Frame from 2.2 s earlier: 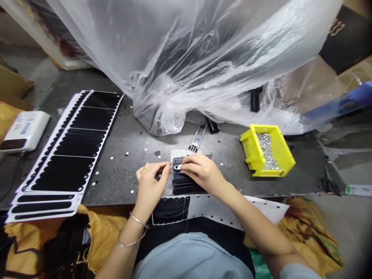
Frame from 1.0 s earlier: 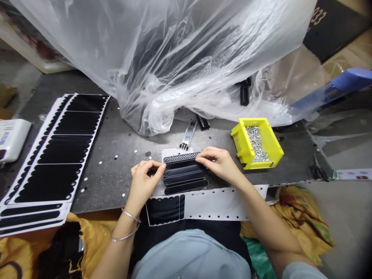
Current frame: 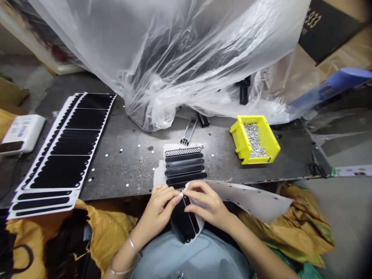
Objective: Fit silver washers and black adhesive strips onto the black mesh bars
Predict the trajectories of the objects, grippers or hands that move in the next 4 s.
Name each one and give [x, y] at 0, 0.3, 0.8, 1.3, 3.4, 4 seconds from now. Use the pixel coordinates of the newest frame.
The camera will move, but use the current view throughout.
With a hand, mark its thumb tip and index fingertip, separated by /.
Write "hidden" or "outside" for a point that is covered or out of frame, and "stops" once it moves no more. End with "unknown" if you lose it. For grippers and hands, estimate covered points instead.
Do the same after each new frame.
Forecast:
white backing sheet with black adhesive strips: [227, 200] [209, 203] [200, 204] stops
pair of black mesh bars: hidden hidden hidden hidden [186, 143] [177, 165]
black adhesive strip: [191, 213] [214, 191] [171, 154] [172, 154] hidden hidden
left hand: [179, 196]/[182, 202] [178, 197]/[179, 194] [161, 151]/[167, 152] [166, 153]/[167, 156] unknown
right hand: [188, 210]/[183, 195] [208, 189]/[210, 181] [170, 155]/[168, 158] [175, 155]/[173, 156] [190, 153]/[184, 143] [193, 165]/[193, 170]

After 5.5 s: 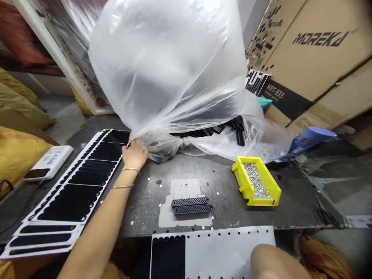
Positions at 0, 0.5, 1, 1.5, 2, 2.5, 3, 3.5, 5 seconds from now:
small bunch of black mesh bars: hidden hidden hidden [193, 178] [196, 184] [193, 191] [193, 191] [194, 194] [188, 198]
single black mesh bar: hidden hidden hidden hidden hidden hidden [187, 146] [194, 184] [187, 185]
large clear plastic bag: [174, 78] [159, 75] [175, 64] [185, 87] stops
left hand: [147, 147]/[142, 139] [142, 149]/[137, 140] [165, 152]/[171, 140] [184, 179]/[180, 164] [173, 180]/[172, 171] [193, 206]/[190, 179] [187, 216]/[189, 181] [190, 216]/[181, 175] [179, 209]/[181, 193]

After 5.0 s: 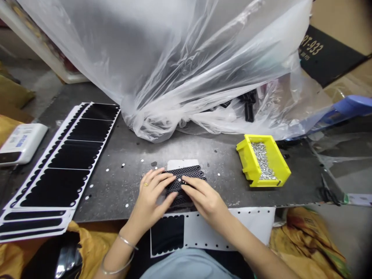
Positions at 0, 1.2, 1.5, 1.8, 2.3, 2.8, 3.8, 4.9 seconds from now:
left hand: [175, 193]/[177, 177] [165, 178]/[169, 174] [163, 179]/[169, 174] [161, 180]/[169, 176] [157, 187]/[171, 173] [164, 186]/[170, 176] [169, 174]/[167, 173] [168, 179]/[175, 173]
right hand: [190, 192]/[180, 186] [199, 173]/[198, 174] [200, 170]/[196, 168] [201, 176]/[195, 168] [199, 179]/[194, 170] [188, 175]/[188, 176] [207, 180]/[206, 181] [196, 186]/[196, 185]

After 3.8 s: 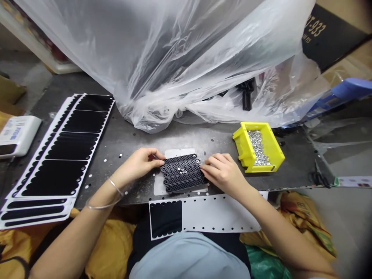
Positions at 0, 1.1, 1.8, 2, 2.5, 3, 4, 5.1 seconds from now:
handful of silver washers: [183, 170] [183, 170] [183, 170] [183, 170] [183, 170] [183, 170] [177, 173] [174, 179]
left hand: [165, 163]/[164, 163] [164, 168]/[171, 162] [171, 173]/[175, 173] [165, 175]/[169, 174] [161, 176]/[166, 171] [160, 180]/[168, 173] [161, 184]/[169, 178] [165, 186]/[169, 184]
right hand: [202, 167]/[202, 169] [192, 173]/[191, 172] [203, 184]/[200, 177] [199, 184]/[202, 180] [195, 161]/[185, 157] [208, 177]/[207, 179] [178, 177]/[178, 178] [199, 156]/[197, 158]

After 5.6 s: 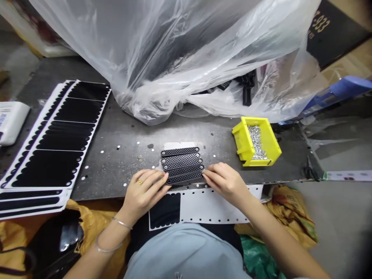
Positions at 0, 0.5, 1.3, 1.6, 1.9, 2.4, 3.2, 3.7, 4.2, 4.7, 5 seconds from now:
white backing sheet with black adhesive strips: [203, 207] [203, 207] [203, 207] [203, 207] [203, 207] [207, 210] [204, 216] [196, 214] [197, 211] [197, 210] [202, 217]
black adhesive strip: hidden hidden hidden hidden hidden hidden [192, 229] [178, 182] [179, 180] [183, 178] [186, 178]
left hand: [167, 183]/[170, 178] [167, 182]/[169, 177] [169, 186]/[168, 175] [165, 188]/[160, 170] [171, 186]/[166, 162] [167, 209]/[164, 200] [173, 203]/[171, 198] [164, 186]/[165, 183] [166, 182]/[166, 186] [166, 183]/[164, 184] [165, 189]/[160, 190]

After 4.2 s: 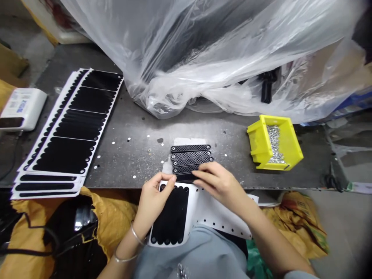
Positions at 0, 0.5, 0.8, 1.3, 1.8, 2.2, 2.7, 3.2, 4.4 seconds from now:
white backing sheet with black adhesive strips: [203, 209] [205, 208] [210, 217] [199, 208] [199, 207] [200, 205] [212, 213] [200, 208] [200, 208]
black adhesive strip: hidden hidden [184, 226] [184, 171] [183, 170] [192, 167] stops
black adhesive strip: hidden hidden hidden hidden hidden hidden [172, 197] [184, 164] [190, 161]
left hand: [175, 178]/[174, 182] [175, 178]/[172, 180] [173, 185]/[168, 185] [170, 172]/[171, 171] [173, 170]/[172, 173] [173, 171]/[170, 174] [167, 173]/[165, 169] [165, 163]/[167, 163] [169, 161]/[168, 167]
right hand: [197, 180]/[192, 176] [211, 177]/[203, 173] [186, 221]/[186, 210] [181, 175]/[177, 174] [186, 174]/[182, 172] [211, 166]/[207, 166] [169, 213]/[164, 204] [186, 166]/[178, 161] [208, 160]/[203, 157]

